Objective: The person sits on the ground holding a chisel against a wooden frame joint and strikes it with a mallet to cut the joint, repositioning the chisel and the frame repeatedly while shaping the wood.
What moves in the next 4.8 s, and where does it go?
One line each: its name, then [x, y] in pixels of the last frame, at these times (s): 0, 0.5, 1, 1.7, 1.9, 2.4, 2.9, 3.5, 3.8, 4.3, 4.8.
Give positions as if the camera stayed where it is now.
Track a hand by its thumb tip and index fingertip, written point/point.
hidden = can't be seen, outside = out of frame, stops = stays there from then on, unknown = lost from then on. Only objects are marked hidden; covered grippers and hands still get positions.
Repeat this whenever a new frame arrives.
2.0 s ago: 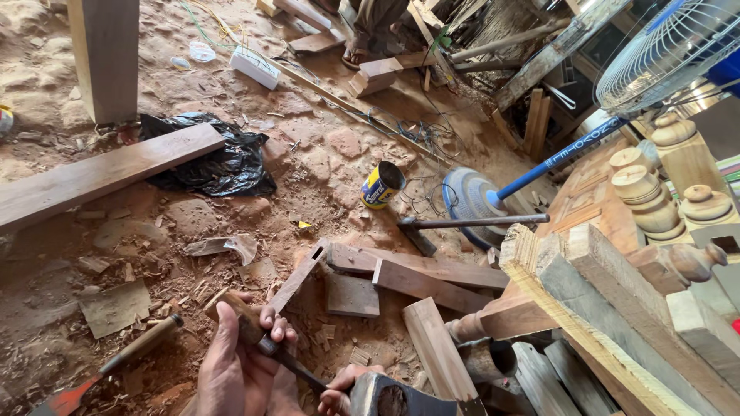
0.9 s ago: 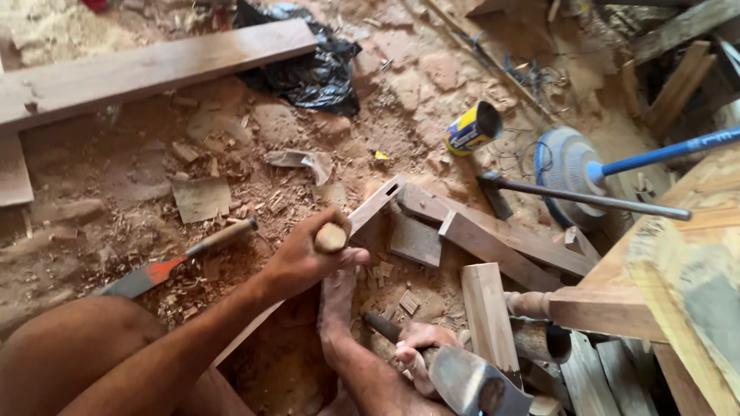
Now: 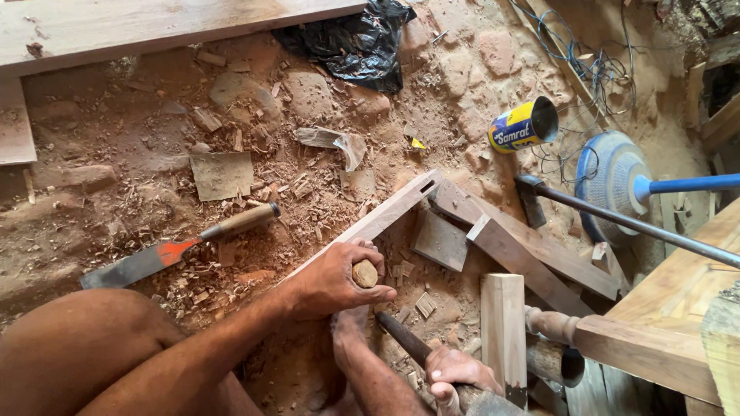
narrow chisel with round wooden handle: [364, 274] [366, 287] [370, 298] [349, 311] [338, 327] [297, 285] [364, 300] [359, 307] [358, 309] [365, 313] [362, 319]
steel-headed adze hammer with dark handle: [472, 399] outside outside outside outside [525, 412] outside outside outside outside [612, 410]
left hand: [391, 301]/[368, 287] [391, 317]/[369, 297] [392, 328]/[373, 313] [377, 342]/[366, 325] [367, 358]/[361, 340] [364, 283]/[352, 285] [408, 333]/[381, 309] [397, 340]/[380, 315] [395, 342]/[383, 316] [399, 355]/[388, 323] [391, 359]/[390, 328]
right hand: [436, 390]/[439, 371] [436, 404]/[440, 387] [442, 415]/[445, 394] [515, 397]/[531, 377] outside [449, 376]/[467, 366] [465, 407]/[479, 400] outside/[473, 411] outside/[472, 410] outside/[485, 407] [484, 372]/[515, 352]

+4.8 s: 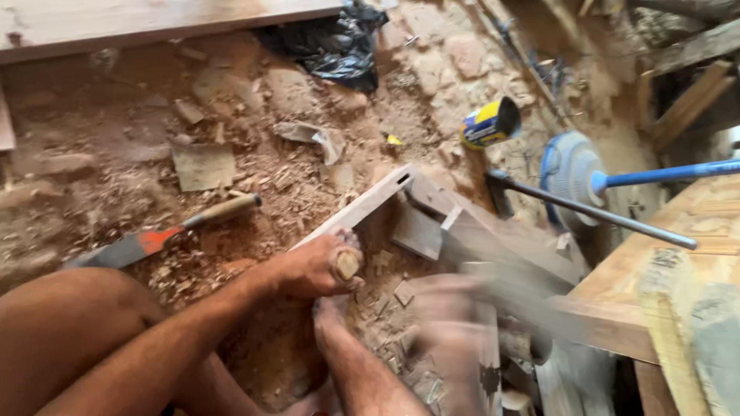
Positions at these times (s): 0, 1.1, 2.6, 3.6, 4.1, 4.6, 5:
narrow chisel with round wooden handle: [345, 265] [330, 258] [336, 265] [341, 294] [319, 285] [326, 290] [337, 280]
steel-headed adze hammer with dark handle: [509, 295] [487, 363] [484, 370] [497, 363] outside [472, 334] [496, 349]
left hand: [368, 290]/[366, 271] [374, 270]/[354, 272] [361, 292]/[356, 289] [361, 318]/[361, 307] [344, 307]/[334, 299] [356, 319]/[349, 313] [364, 304]/[353, 303]
right hand: [431, 283]/[452, 271] [351, 240]/[357, 213] [449, 336]/[463, 333] [446, 336]/[463, 325] [639, 363]/[635, 325] [406, 332]/[413, 326] [451, 325]/[464, 319]

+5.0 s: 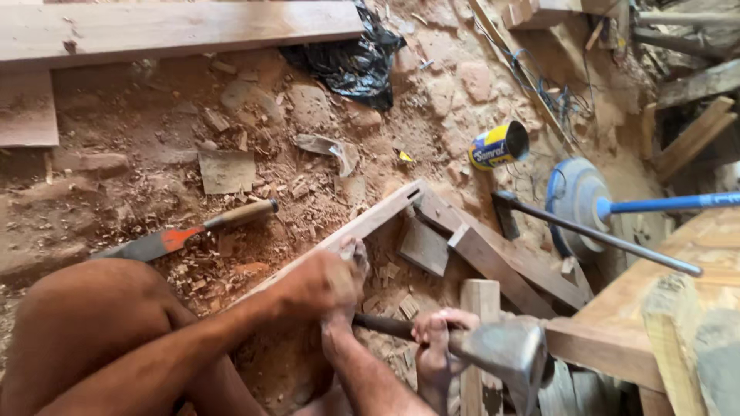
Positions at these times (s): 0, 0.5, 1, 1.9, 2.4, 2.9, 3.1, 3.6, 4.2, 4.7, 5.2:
narrow chisel with round wooden handle: [339, 277] [243, 242] [220, 271] [360, 268] [354, 252] [354, 265] [342, 274] [345, 268] [362, 260] [367, 264] [374, 238]
steel-headed adze hammer with dark handle: [476, 346] [481, 356] [486, 364] [482, 365] [483, 369] [482, 308] [402, 299] [391, 277] [401, 257] [490, 342] [493, 353]
left hand: [361, 299]/[352, 298] [302, 273]/[286, 267] [288, 300]/[296, 287] [382, 288]/[365, 277] [381, 278]/[362, 279] [373, 287]/[365, 281] [371, 293]/[367, 281] [370, 281]/[366, 264] [384, 268]/[382, 252] [393, 252]/[397, 228] [384, 240]/[379, 232]
right hand: [438, 322]/[449, 318] [444, 328]/[454, 325] [445, 334]/[454, 333] [448, 337]/[455, 335] [448, 342]/[456, 337] [480, 306]/[479, 298] [366, 321]/[385, 302] [371, 311]/[380, 295] [382, 290]/[387, 287] [446, 315]/[466, 316] [448, 322]/[472, 320]

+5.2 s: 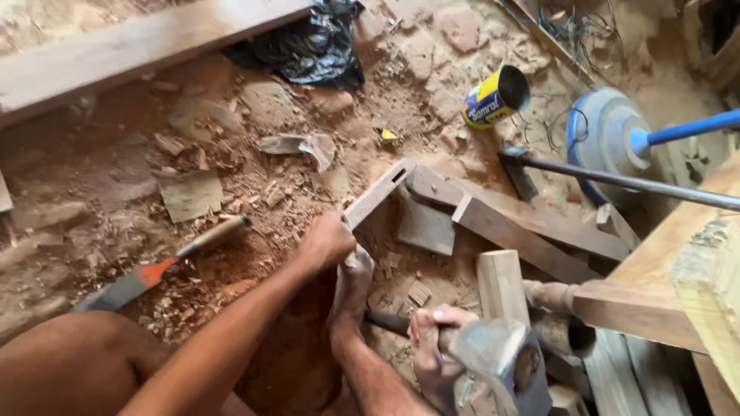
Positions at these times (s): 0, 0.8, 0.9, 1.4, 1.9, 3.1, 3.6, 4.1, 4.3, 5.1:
narrow chisel with round wooden handle: [336, 235] [201, 283] [196, 312] [226, 315] [245, 252] [306, 276] [318, 309] [294, 310] [289, 306] [325, 273]
steel-headed adze hammer with dark handle: [472, 346] [473, 353] [477, 356] [480, 348] [469, 355] [459, 368] [455, 368] [406, 347] [392, 333] [429, 374]
left hand: [347, 235]/[343, 227] [287, 273]/[271, 272] [291, 310]/[266, 298] [293, 301]/[284, 299] [310, 238]/[293, 233] [338, 297]/[323, 293] [339, 320]/[323, 322] [314, 332]/[317, 323] [312, 333]/[320, 316] [340, 301]/[333, 283]
right hand: [420, 318]/[446, 312] [423, 324]/[445, 321] [427, 327]/[450, 324] [427, 320]/[447, 317] [412, 319]/[435, 316] [409, 338]/[424, 331] [409, 342]/[424, 333] [353, 353]/[354, 326] [335, 353]/[354, 323] [383, 337]/[403, 329]

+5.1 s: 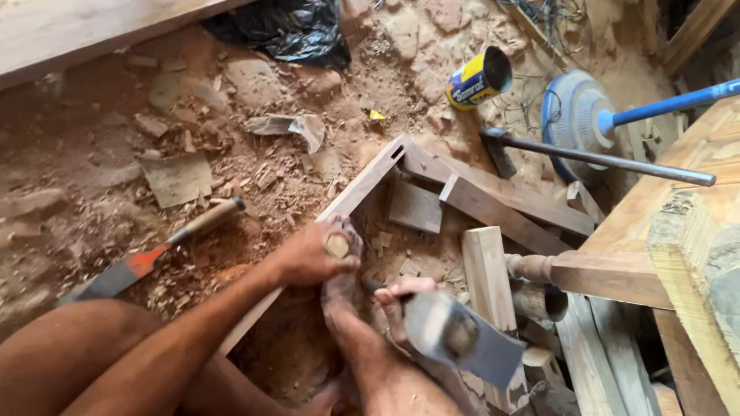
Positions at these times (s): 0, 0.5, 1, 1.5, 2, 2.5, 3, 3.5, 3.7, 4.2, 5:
narrow chisel with round wooden handle: [336, 245] [322, 282] [332, 242] [335, 245] [342, 254] [336, 257] [333, 265] [342, 241] [346, 233] [335, 247] [352, 223]
steel-headed adze hammer with dark handle: [434, 324] [460, 330] [464, 341] [467, 343] [471, 325] [401, 269] [383, 255] [382, 241] [453, 238] [378, 227] [485, 280]
left hand: [353, 269]/[344, 253] [366, 292]/[354, 287] [357, 259]/[345, 255] [362, 259]/[351, 253] [366, 270]/[351, 266] [364, 273]/[368, 244] [356, 272]/[361, 253] [371, 249]/[368, 239] [367, 245]/[363, 235] [367, 254]/[357, 244] [376, 227]/[364, 203]
right hand: [392, 297]/[409, 289] [412, 292]/[431, 286] [416, 306]/[435, 301] [334, 289]/[350, 279] [422, 299]/[438, 286] [374, 292]/[385, 265] [368, 288]/[376, 275] [380, 272]/[384, 254] [409, 267]/[416, 254] [367, 267]/[374, 254] [440, 255]/[460, 258]

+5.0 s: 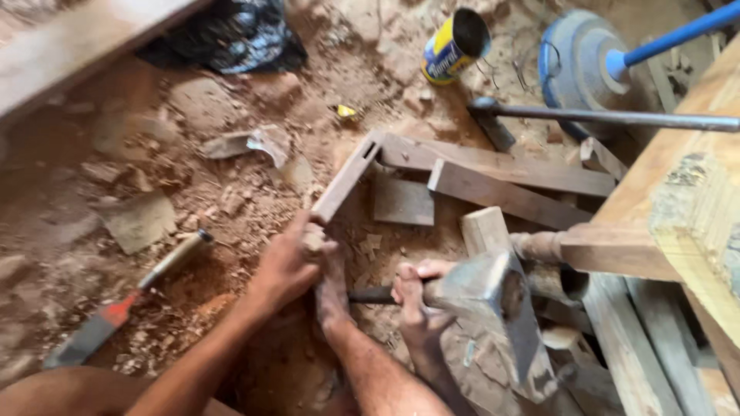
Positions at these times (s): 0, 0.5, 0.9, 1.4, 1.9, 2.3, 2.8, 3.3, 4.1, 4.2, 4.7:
narrow chisel with round wooden handle: [313, 240] [317, 233] [299, 239] [275, 246] [251, 254] [279, 293] [264, 282] [288, 308] [280, 318] [285, 315] hidden
steel-headed adze hammer with dark handle: [457, 291] [441, 304] [445, 306] [442, 302] [446, 309] [434, 318] [421, 325] [428, 325] [340, 280] [371, 280] [450, 312]
left hand: [340, 240]/[324, 215] [336, 241]/[301, 176] [334, 237]/[308, 189] [342, 231]/[312, 168] [277, 271]/[260, 271] [310, 304]/[295, 296] [301, 291]/[289, 290] [316, 330]/[296, 320] [285, 333]/[290, 325] [292, 345]/[295, 321] [292, 361]/[267, 370]
right hand: [403, 268]/[427, 268] [384, 281]/[406, 277] [387, 283]/[410, 277] [384, 281]/[407, 274] [387, 289]/[410, 281] [375, 298]/[397, 291] [367, 302]/[389, 294] [347, 313]/[359, 305] [344, 324]/[355, 291] [344, 319]/[358, 301] [389, 295]/[414, 292]

